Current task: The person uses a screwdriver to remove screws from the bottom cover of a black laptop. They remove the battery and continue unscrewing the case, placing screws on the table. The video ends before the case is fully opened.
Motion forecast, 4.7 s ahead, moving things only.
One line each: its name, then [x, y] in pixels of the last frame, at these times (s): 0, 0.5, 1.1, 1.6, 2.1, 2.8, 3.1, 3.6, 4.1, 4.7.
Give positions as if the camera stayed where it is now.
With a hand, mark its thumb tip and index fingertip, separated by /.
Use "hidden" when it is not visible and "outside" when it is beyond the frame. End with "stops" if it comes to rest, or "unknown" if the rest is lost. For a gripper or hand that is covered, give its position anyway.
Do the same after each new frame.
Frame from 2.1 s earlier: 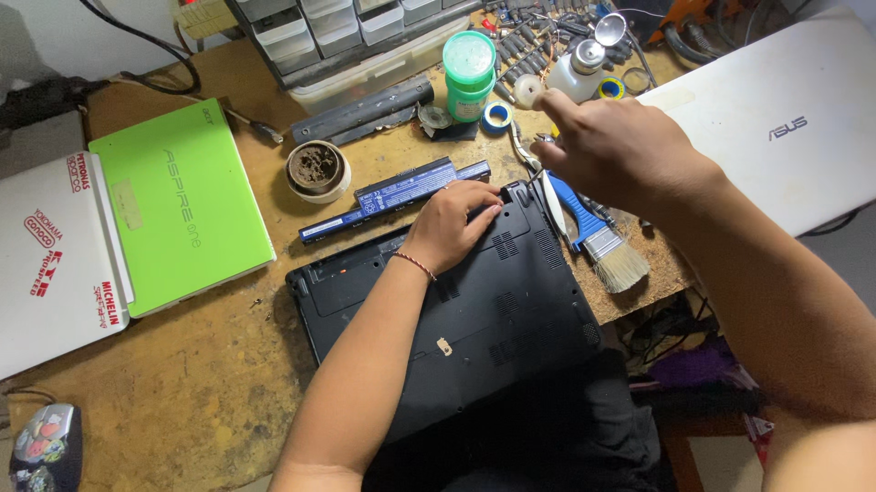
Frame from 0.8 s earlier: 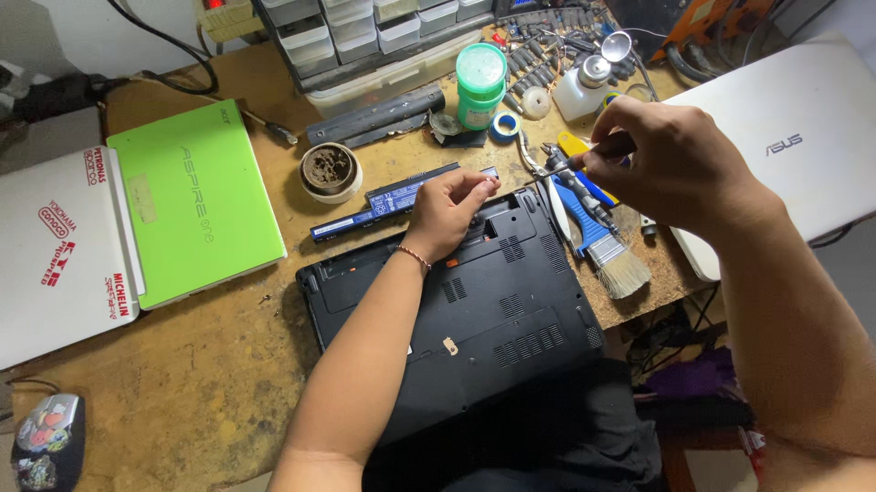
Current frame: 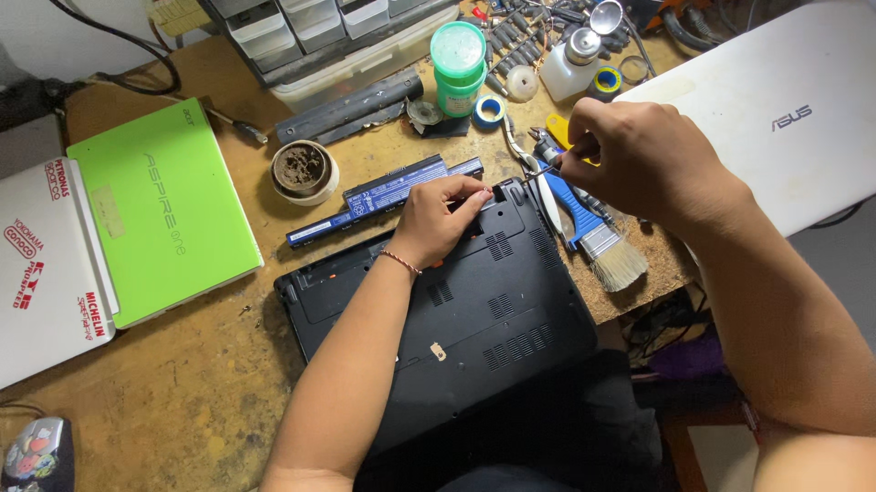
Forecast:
screwdriver with black and red handle: [561, 160] [543, 163] [562, 161] [510, 122] [328, 240] [320, 249] [297, 261] [255, 270] [240, 258] [258, 241]
left hand: [486, 195]/[490, 193] [488, 196]/[491, 195] [483, 188]/[486, 186] [380, 156]/[383, 137] [264, 282]/[269, 271] [264, 298]/[254, 314] [275, 298]/[263, 309] [218, 292]/[230, 255] [275, 262]/[270, 263] [307, 248]/[283, 245]
right hand: [572, 156]/[585, 139] [550, 172]/[528, 135] [577, 164]/[587, 146] [532, 115]/[548, 102] [334, 244]/[342, 233] [326, 243]/[335, 244] [306, 262]/[308, 260] [280, 277]/[262, 282] [225, 254]/[245, 236] [233, 248]/[265, 228]

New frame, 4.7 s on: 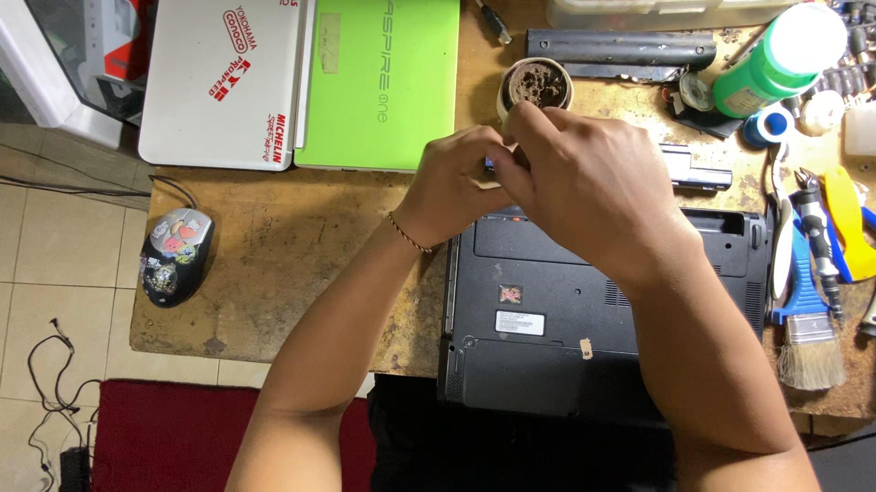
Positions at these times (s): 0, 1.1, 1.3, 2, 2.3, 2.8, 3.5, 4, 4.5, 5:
screwdriver with black and red handle: [515, 156] [527, 170] [523, 174] [523, 178] [525, 183] [546, 190] [651, 199] [706, 213] [704, 212] [681, 203]
left hand: [525, 181]/[509, 167] [444, 231]/[444, 211] [440, 221]/[435, 218] [428, 205]/[424, 214] [456, 197]/[471, 181] [482, 175]/[504, 188] [528, 203]/[526, 201] stops
right hand: [489, 151]/[526, 145] [504, 163]/[551, 136] [529, 178]/[535, 130] [514, 175]/[521, 128] [517, 176]/[543, 142] [548, 192]/[563, 184] [674, 202]/[689, 191] [711, 214]/[745, 216] [709, 214]/[739, 210] [682, 191]/[719, 214]

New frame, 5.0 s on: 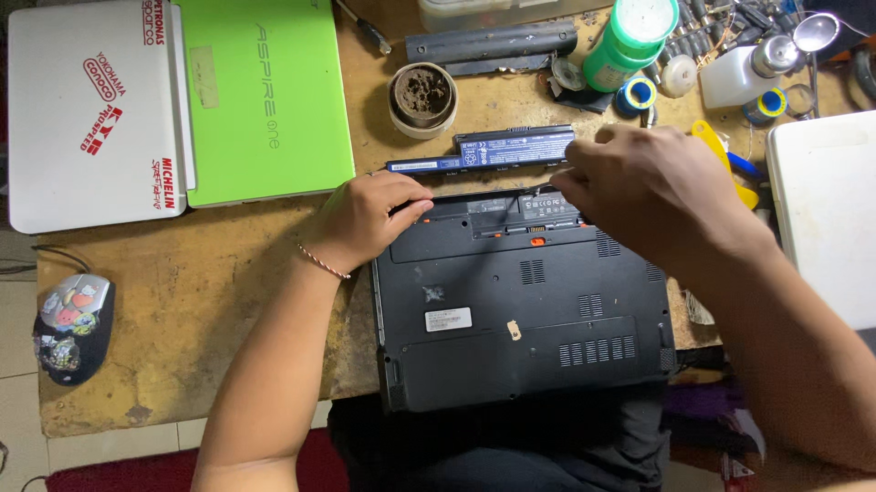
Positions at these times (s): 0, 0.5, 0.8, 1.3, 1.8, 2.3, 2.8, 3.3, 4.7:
screwdriver with black and red handle: [561, 183] [562, 181] [562, 182] [561, 183] [562, 185] [571, 184] [550, 194] [586, 180] [689, 176]
left hand: [428, 206]/[431, 200] [426, 202]/[428, 201] [426, 198]/[412, 202] [429, 198]/[432, 195] [425, 199]/[435, 194] [425, 199]/[433, 191] [438, 203]/[447, 193] stops
right hand: [558, 172]/[596, 186] [559, 182]/[569, 152] [561, 174]/[579, 154] [561, 170]/[589, 159] [570, 170]/[588, 153] [574, 188]/[597, 184] [569, 193]/[586, 189] [600, 182]/[623, 181] [693, 184]/[718, 170]

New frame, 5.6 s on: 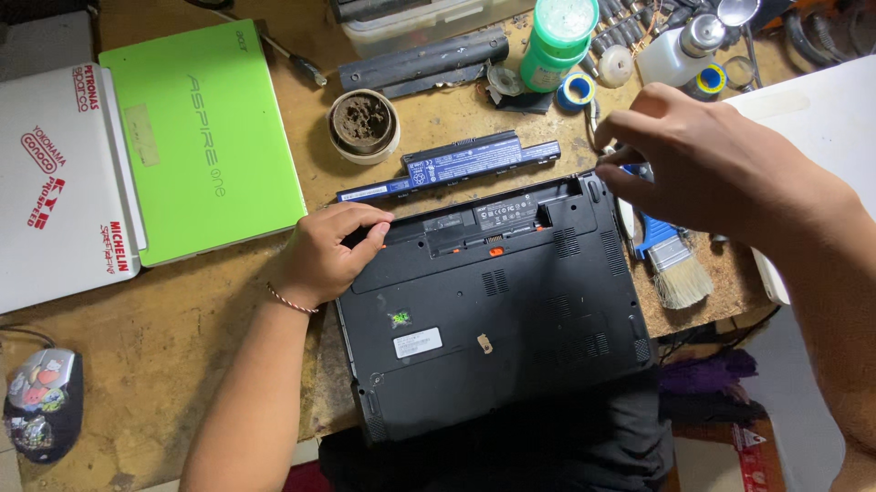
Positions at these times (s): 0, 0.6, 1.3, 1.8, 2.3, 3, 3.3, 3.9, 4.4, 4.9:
screwdriver with black and red handle: [616, 159] [614, 161] [616, 159] [616, 164] [620, 163] [567, 194] [491, 203] [525, 163] [549, 144] [569, 141]
left hand: [387, 225]/[391, 219] [387, 226]/[390, 220] [383, 225]/[386, 221] [384, 228]/[387, 224] [384, 227]/[388, 224] [376, 225]/[390, 223] [371, 227]/[386, 221] [248, 218]/[254, 227] [300, 272]/[289, 280] [278, 277]/[281, 277]
right hand: [610, 177]/[611, 152] [619, 150]/[624, 91] [623, 170]/[616, 120] [606, 176]/[616, 115] [610, 170]/[630, 128] [579, 179]/[608, 179] [513, 194]/[529, 193] [551, 165]/[563, 160] [579, 148]/[550, 149] [600, 147]/[573, 147]

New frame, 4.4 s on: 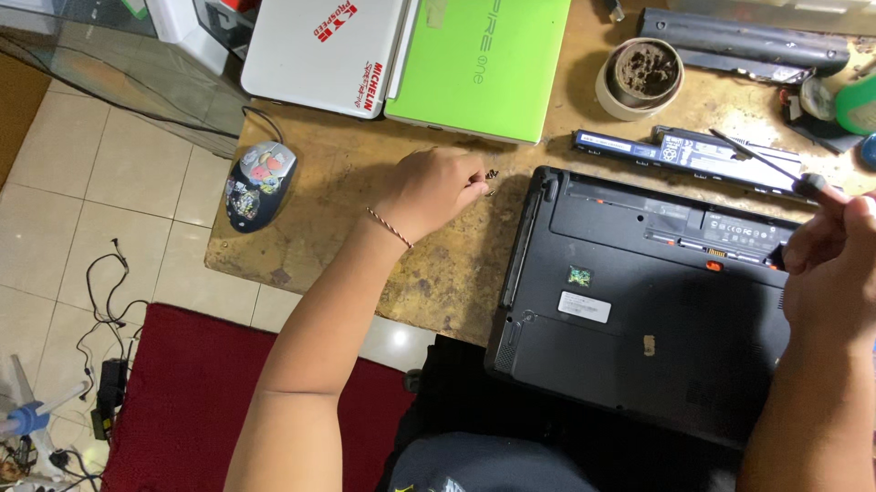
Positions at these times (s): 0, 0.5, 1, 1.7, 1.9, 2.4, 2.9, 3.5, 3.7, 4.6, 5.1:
screwdriver with black and red handle: [816, 186] [842, 194] outside [850, 264] [849, 259] [847, 260] [815, 255] [820, 246] [822, 247] [829, 254] [828, 259]
left hand: [487, 187]/[473, 189] [475, 181]/[473, 183] [694, 260]/[704, 232] [708, 269]/[719, 247] [710, 269]/[721, 246] [709, 269]/[723, 246] [707, 270]/[710, 242] [706, 270]/[709, 246] [704, 270]/[697, 241] [697, 272]/[699, 237] [698, 270]/[717, 248]
right hand: [858, 205]/[811, 192] outside/[840, 202] outside [851, 266]/outside [854, 265]/outside [847, 267]/outside [815, 253]/outside [809, 261]/[835, 236] [835, 277]/[850, 226] [830, 260]/outside [830, 267]/[874, 245]

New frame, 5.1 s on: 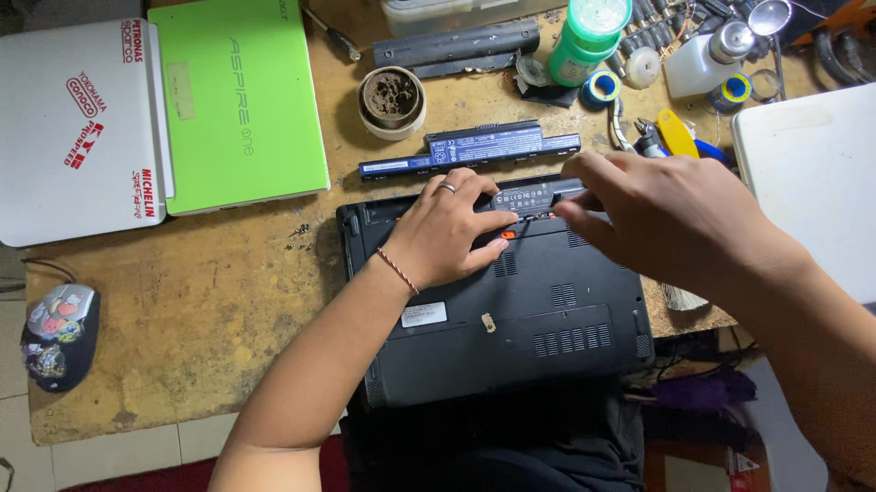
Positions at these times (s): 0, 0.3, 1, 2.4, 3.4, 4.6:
screwdriver with black and red handle: [565, 205] [564, 207] [548, 258] [499, 274] [482, 283] [480, 280]
left hand: [503, 245]/[511, 220] [502, 236]/[507, 213] [416, 211]/[410, 203] [297, 256]/[292, 252] [455, 301]/[455, 278] [466, 289]/[457, 277]
right hand: [567, 211]/[589, 183] [583, 212]/[597, 203] [558, 270]/[575, 252] [504, 274]/[527, 252] [479, 278]/[492, 256] [482, 277]/[495, 256]

